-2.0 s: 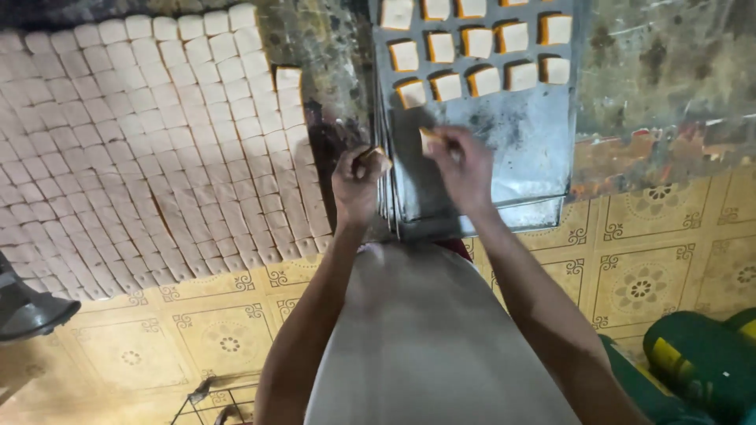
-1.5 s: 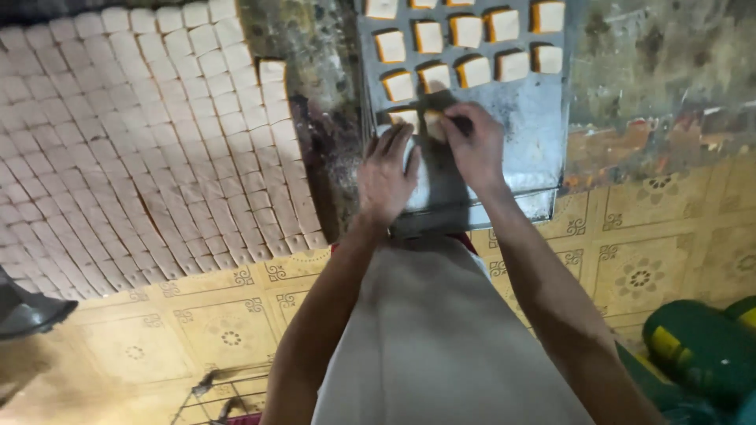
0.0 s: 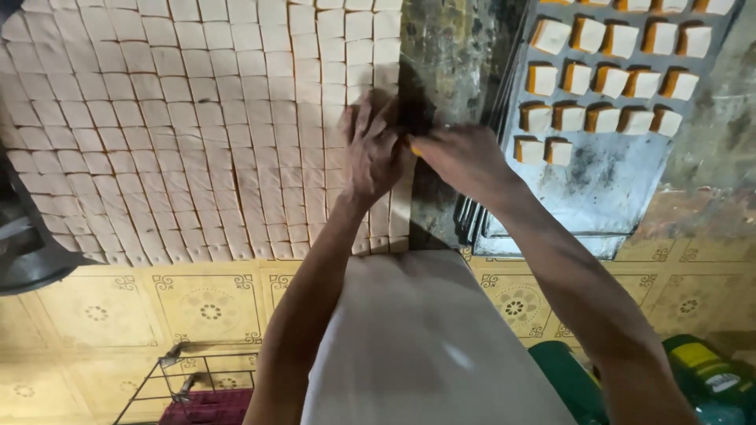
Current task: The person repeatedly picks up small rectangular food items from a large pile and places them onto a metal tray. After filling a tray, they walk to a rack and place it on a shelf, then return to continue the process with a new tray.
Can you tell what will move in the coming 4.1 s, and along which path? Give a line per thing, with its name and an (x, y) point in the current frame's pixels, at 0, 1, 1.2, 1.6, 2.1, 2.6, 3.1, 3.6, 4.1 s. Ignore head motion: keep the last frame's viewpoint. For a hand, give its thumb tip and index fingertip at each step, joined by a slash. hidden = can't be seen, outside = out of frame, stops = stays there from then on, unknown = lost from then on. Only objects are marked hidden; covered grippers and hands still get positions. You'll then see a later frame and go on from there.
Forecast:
white and orange dough square: hidden (587, 178) (593, 155) (588, 150) stops
white and orange dough square: hidden (535, 185) (551, 188) (625, 168) (615, 151) stops
white and orange dough square: hidden (515, 187) (530, 192) (546, 181) (646, 155) stops
white and orange dough square: hidden hidden hidden hidden hidden hidden (441, 219) (465, 222) (486, 225)
left hand: (404, 140)/(401, 129) (572, 193)/(553, 175) (578, 193)/(569, 180) (586, 185)/(580, 175) (639, 203)/(644, 182) (400, 171)/(404, 145) (380, 175)/(380, 145) (399, 199)/(392, 191) (469, 223)/(460, 208)
right hand: (427, 146)/(416, 140) (621, 197)/(633, 184) (640, 173)/(652, 154) (656, 182)/(669, 175) (691, 164)/(701, 156) (452, 172)/(454, 145) (410, 236)/(411, 213) (419, 201)/(408, 197) (490, 234)/(487, 213)

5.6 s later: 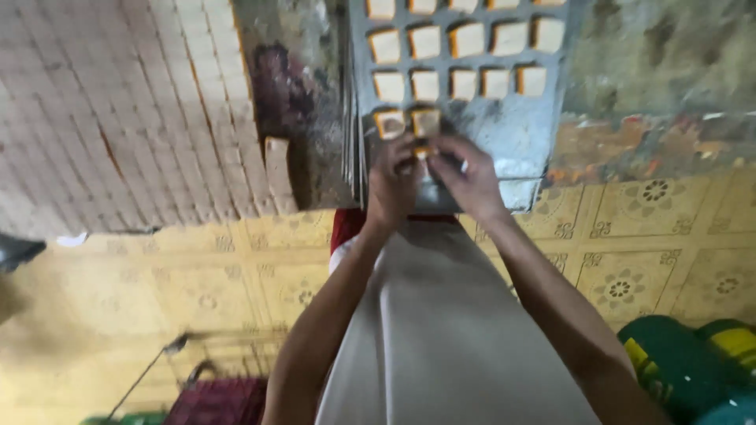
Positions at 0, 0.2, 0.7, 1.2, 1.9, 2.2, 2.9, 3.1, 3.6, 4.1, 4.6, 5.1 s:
white and orange dough square: (424, 156) (465, 123) stops
white and orange dough square: hidden hidden hidden (326, 202) (426, 196) (492, 119) stops
white and orange dough square: hidden hidden hidden (310, 203) (417, 162) (446, 172) (530, 122) stops
white and orange dough square: hidden hidden hidden hidden hidden (425, 180) (453, 187) (444, 193) (379, 158) (386, 159) stops
white and orange dough square: hidden hidden hidden hidden hidden hidden (429, 189) (421, 191) (352, 176) (425, 160) stops
left hand: (422, 157)/(409, 133) (443, 153)/(434, 122) (293, 200)/(280, 181) (277, 216)/(270, 199) (420, 169)/(410, 156) (447, 185)/(437, 167) (461, 188)/(457, 168) (437, 198)/(433, 181) (338, 189)/(331, 174) (379, 185)/(379, 170) (191, 72)/(190, 52) outside
right hand: (435, 146)/(439, 130) (472, 124)/(476, 116) (292, 171)/(291, 152) (274, 220)/(277, 201) (437, 205)/(434, 195) (501, 123)/(512, 109) (537, 129)/(548, 113) (450, 198)/(452, 182) (372, 168)/(378, 154) (419, 166)/(425, 152) (244, 80)/(240, 63) outside

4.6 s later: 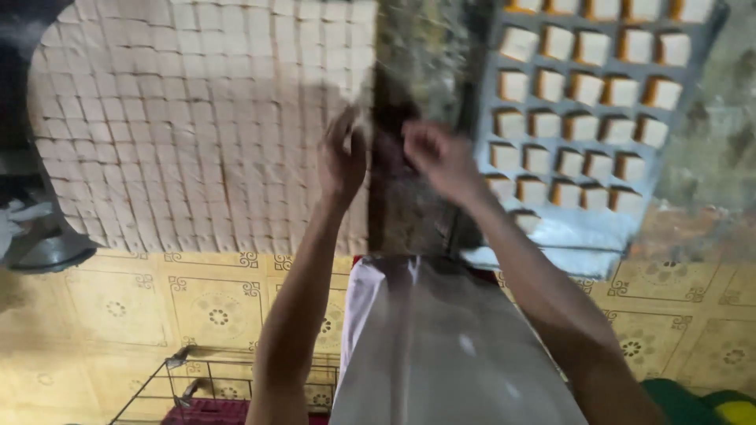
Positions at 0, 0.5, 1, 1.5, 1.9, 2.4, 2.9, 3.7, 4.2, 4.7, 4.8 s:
metal baking tray: (581, 128) (581, 128) (581, 128) (581, 128) (581, 128) (581, 128) (581, 128) (571, 140) (535, 137) (354, 280) (346, 331)
white and orange dough square: hidden (361, 57) (410, 144) (453, 223) (504, 225) (566, 229) (562, 226) (562, 226) hidden hidden hidden
white and orange dough square: hidden hidden hidden hidden hidden (542, 259) (603, 235) (596, 237) hidden hidden hidden
white and orange dough square: hidden hidden hidden hidden hidden (525, 259) (559, 254) (630, 242) hidden hidden hidden
left hand: (355, 131)/(359, 115) (326, 36)/(321, 3) (348, 61)/(345, 48) (435, 198)/(434, 178) (509, 248)/(505, 230) (542, 260)/(543, 250) (572, 261)/(568, 247) (491, 244)/(485, 214) (407, 244)/(415, 241) outside outside
right hand: (409, 146)/(407, 131) (329, 59)/(331, 16) (365, 75)/(356, 63) (446, 215)/(449, 187) (519, 266)/(524, 249) (584, 246)/(593, 231) (611, 246)/(623, 237) (648, 254)/(661, 242) (609, 268)/(596, 269) (481, 312)/(482, 311) (453, 352)/(465, 348)

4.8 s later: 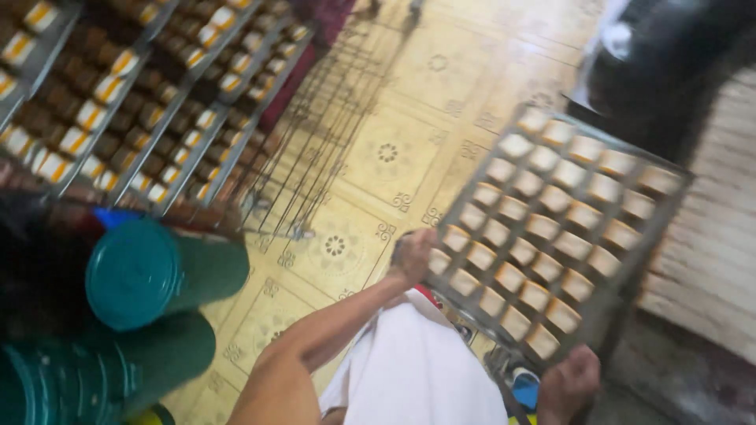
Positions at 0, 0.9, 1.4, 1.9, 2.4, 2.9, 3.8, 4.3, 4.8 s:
metal baking tray: (546, 230) (315, 139) (308, 116) hidden hidden hidden hidden hidden hidden
left hand: (430, 233)/(432, 244) (268, 173)/(276, 180) (287, 129)/(278, 132) (271, 107)/(278, 108) (293, 202)/(297, 206) (312, 189)/(319, 190) (623, 261)/(626, 259) outside outside
right hand: (581, 353)/(568, 362) (354, 112)/(355, 114) (326, 46)/(328, 47) (323, 51)/(324, 59) (374, 240)/(370, 237) (393, 344)/(391, 332) outside outside outside

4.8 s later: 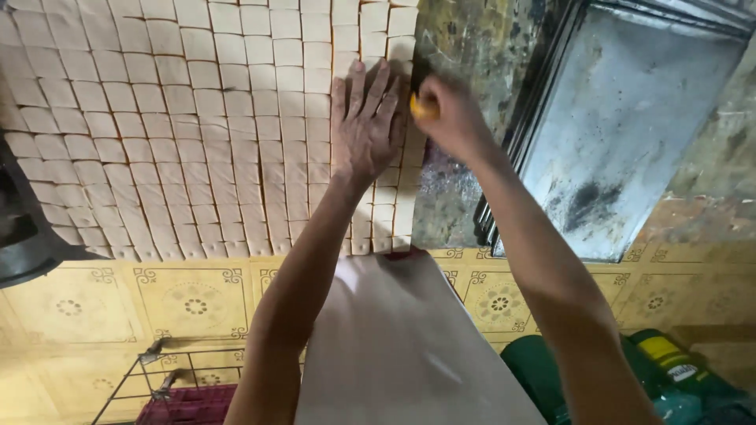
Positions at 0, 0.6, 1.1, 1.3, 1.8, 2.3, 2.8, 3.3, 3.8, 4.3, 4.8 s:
white and orange dough square: (423, 107) (504, 130) (560, 145) (586, 122) (629, 64) (600, 32) stops
white and orange dough square: hidden hidden (532, 133) (556, 117) (550, 90) (611, 98) (630, 40) stops
white and orange dough square: hidden hidden (512, 127) (535, 112) (526, 91) (561, 89) (633, 74) (660, 44) stops
white and orange dough square: hidden hidden (425, 139) (425, 139) (425, 139) (425, 139) (425, 139) (425, 139) (412, 152) (476, 186) (541, 221)
left hand: (402, 110)/(399, 73) (424, 144)/(419, 130) (526, 142)/(528, 127) (593, 120)/(576, 99) (587, 90)/(559, 94) (604, 85)/(603, 67) (643, 78)/(643, 45) (594, 105)/(611, 80) (392, 180)/(392, 150) (415, 213)/(406, 199) (519, 211)/(519, 201)
right hand: (416, 119)/(423, 108) (438, 146)/(433, 140) (578, 143)/(576, 118) (596, 125)/(601, 105) (656, 72)/(663, 63) (651, 101)/(660, 92) (685, 73)/(699, 61) (646, 126)/(637, 127) (411, 175)/(421, 160) (428, 222)/(416, 198) (543, 215)/(530, 192)

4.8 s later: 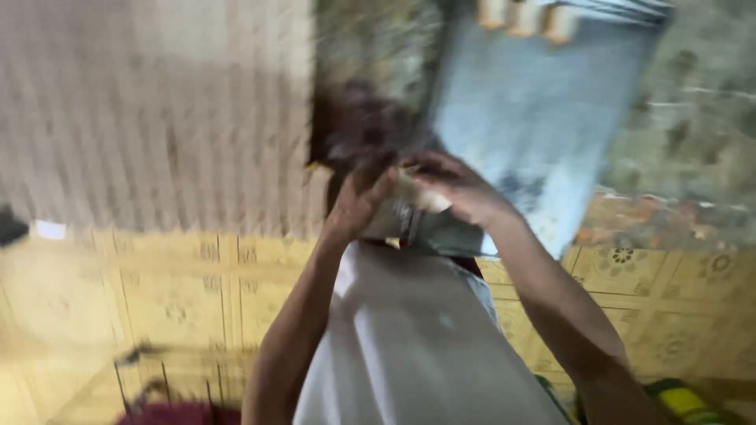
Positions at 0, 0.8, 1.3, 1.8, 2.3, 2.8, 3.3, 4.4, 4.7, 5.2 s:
white and orange dough square: (435, 198) (598, 51) (590, 36) stops
white and orange dough square: hidden (526, 103) (592, 95) (629, 49) stops
white and orange dough square: hidden (513, 102) (557, 88) (489, 66) (480, 58) stops
white and orange dough square: hidden (347, 173) (347, 173) (347, 173) (313, 180) (369, 213) (438, 184) (514, 65) stops
white and orange dough square: hidden hidden hidden hidden hidden (356, 217) (432, 146) (558, 68) stops
white and orange dough square: hidden hidden hidden hidden hidden hidden hidden (526, 117) (560, 110) (614, 66)
white and orange dough square: hidden hidden hidden hidden hidden hidden hidden (507, 120) (523, 118) (616, 103)
left hand: (390, 177)/(393, 168) (557, 88)/(530, 78) (581, 73)/(571, 69) (503, 59)/(494, 48) (330, 216)/(312, 189) (343, 240)/(333, 219) (426, 141)/(425, 139) (522, 117)/(515, 96) (540, 105)/(521, 98) (589, 117)/(580, 86)
right hand: (416, 183)/(412, 163) (621, 45)/(634, 33) (635, 85)/(647, 73) (631, 103)/(634, 87) (325, 187)/(330, 163) (355, 227)/(361, 204) (448, 188)/(445, 177) (588, 75)/(593, 54) (574, 116)/(581, 106) (618, 101)/(635, 87)

